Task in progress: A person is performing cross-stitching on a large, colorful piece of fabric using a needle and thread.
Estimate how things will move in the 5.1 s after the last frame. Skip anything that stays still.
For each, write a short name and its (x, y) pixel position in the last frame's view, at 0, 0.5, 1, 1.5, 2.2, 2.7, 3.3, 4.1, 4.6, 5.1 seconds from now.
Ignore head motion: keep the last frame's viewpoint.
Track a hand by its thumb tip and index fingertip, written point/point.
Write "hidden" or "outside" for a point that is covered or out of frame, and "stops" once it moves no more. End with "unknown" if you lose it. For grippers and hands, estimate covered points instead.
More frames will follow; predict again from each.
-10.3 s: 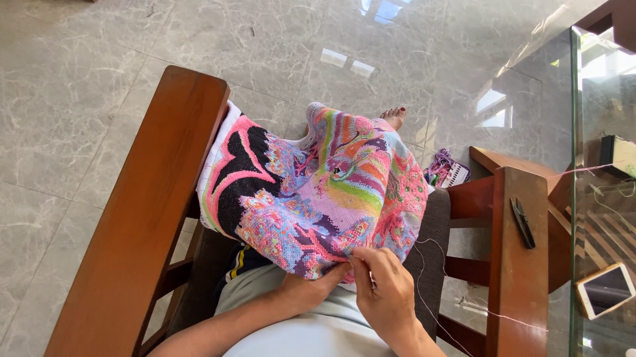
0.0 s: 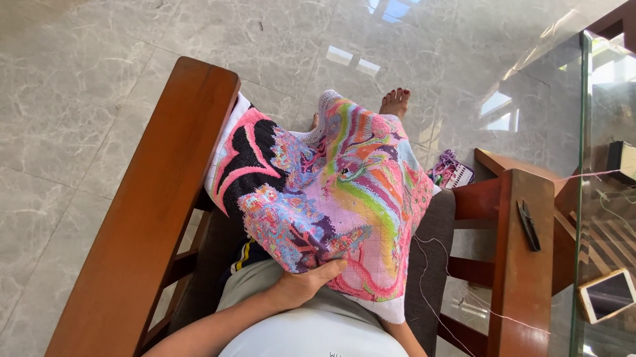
colorful cross-stitch fabric: (323, 198) (326, 198) (328, 196) (331, 194) (332, 186) (333, 185) (329, 184) stops
needle with pink thread: hidden hidden hidden hidden (393, 266) (389, 260) (387, 258) (379, 264) (376, 254) (411, 224)
left hand: (344, 263)/(346, 255) (336, 286)/(341, 258) (321, 312)/(303, 306) (335, 255)/(347, 244) (359, 221)/(369, 220) (355, 221)/(364, 235) (350, 213)/(363, 225) (353, 216)/(361, 229) (360, 219)/(364, 240) (356, 214)/(364, 232)

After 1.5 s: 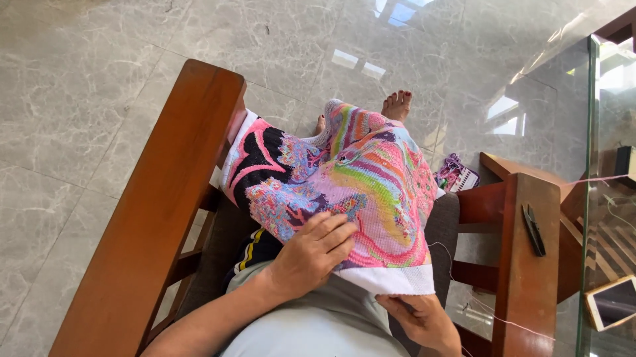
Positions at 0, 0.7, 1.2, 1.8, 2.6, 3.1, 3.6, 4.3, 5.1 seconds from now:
needle with pink thread: hidden (397, 267) (393, 260) (391, 259) (383, 264) (380, 254) (416, 225) (389, 258) (424, 278)
left hand: (339, 254)/(351, 243) (364, 222)/(373, 221) (360, 221)/(368, 235) (355, 213)/(367, 225) (357, 217)/(365, 229) (365, 220)/(368, 241) (361, 214)/(368, 233) (356, 210)/(367, 218) (357, 211)/(368, 220)
right hand: (384, 300)/(381, 297) (397, 279)/(396, 278) (391, 271)/(391, 265) (388, 270)/(387, 264) (384, 267)/(388, 267) (382, 262)/(384, 254) (423, 227)/(421, 234) (393, 264)/(398, 262) (433, 289)/(433, 286)

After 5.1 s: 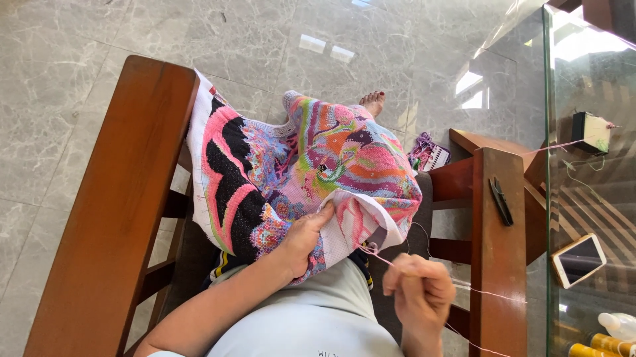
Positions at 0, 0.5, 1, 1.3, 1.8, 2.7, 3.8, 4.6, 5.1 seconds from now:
needle with pink thread: (397, 266) (478, 296) (404, 276) (363, 281) (363, 339) (353, 324) (396, 297) (395, 264) (428, 220)
black thread snips: (501, 200) (501, 200) (501, 200) (499, 194) (516, 227) (501, 257) (574, 275) stops
left hand: (330, 204)/(342, 211) (367, 243)/(366, 213) (398, 274)/(406, 275) (362, 281)/(371, 284) (364, 333)/(369, 340) (346, 309)/(351, 315) (380, 313)/(394, 303) (395, 292)/(410, 247) (380, 279)/(383, 279)
right hand: (408, 276)/(406, 274) (482, 297)/(482, 297) (449, 239)/(440, 233) (506, 205)/(515, 193) (518, 224)/(516, 214) (478, 248)/(489, 241) (416, 296)/(413, 299) (410, 265)/(398, 269) (448, 210)/(443, 212)

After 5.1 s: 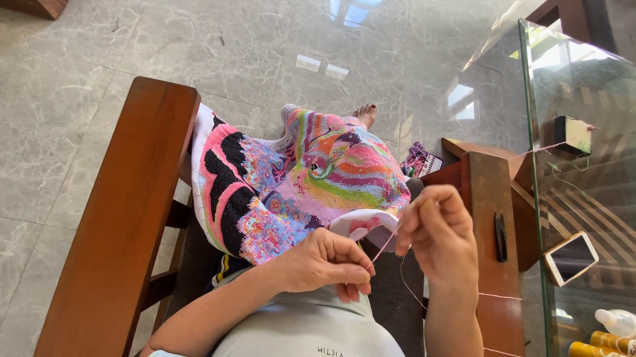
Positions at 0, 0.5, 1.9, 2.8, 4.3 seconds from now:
needle with pink thread: (409, 215) (446, 185) (471, 263) (479, 238) (415, 262)
left hand: (367, 274)/(371, 274) (360, 276)/(363, 283) (370, 271)/(353, 273) (351, 287)/(320, 270) (407, 265)/(408, 269)
right hand: (427, 205)/(421, 206) (462, 180)/(456, 179) (474, 264)/(471, 263) (487, 238)/(482, 238) (425, 261)/(415, 260)

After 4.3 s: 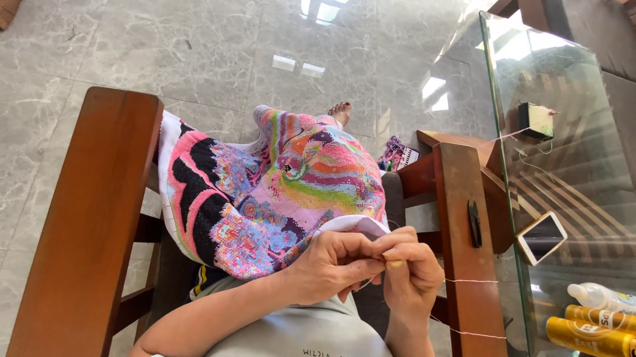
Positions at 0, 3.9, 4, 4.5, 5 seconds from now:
colorful cross-stitch fabric: (272, 188) (257, 202) (256, 202) (261, 202) (269, 201)
left hand: (381, 264)/(382, 268) (303, 257)/(300, 238) (303, 257)/(300, 236) (309, 261)/(306, 240) (300, 269)/(314, 253)

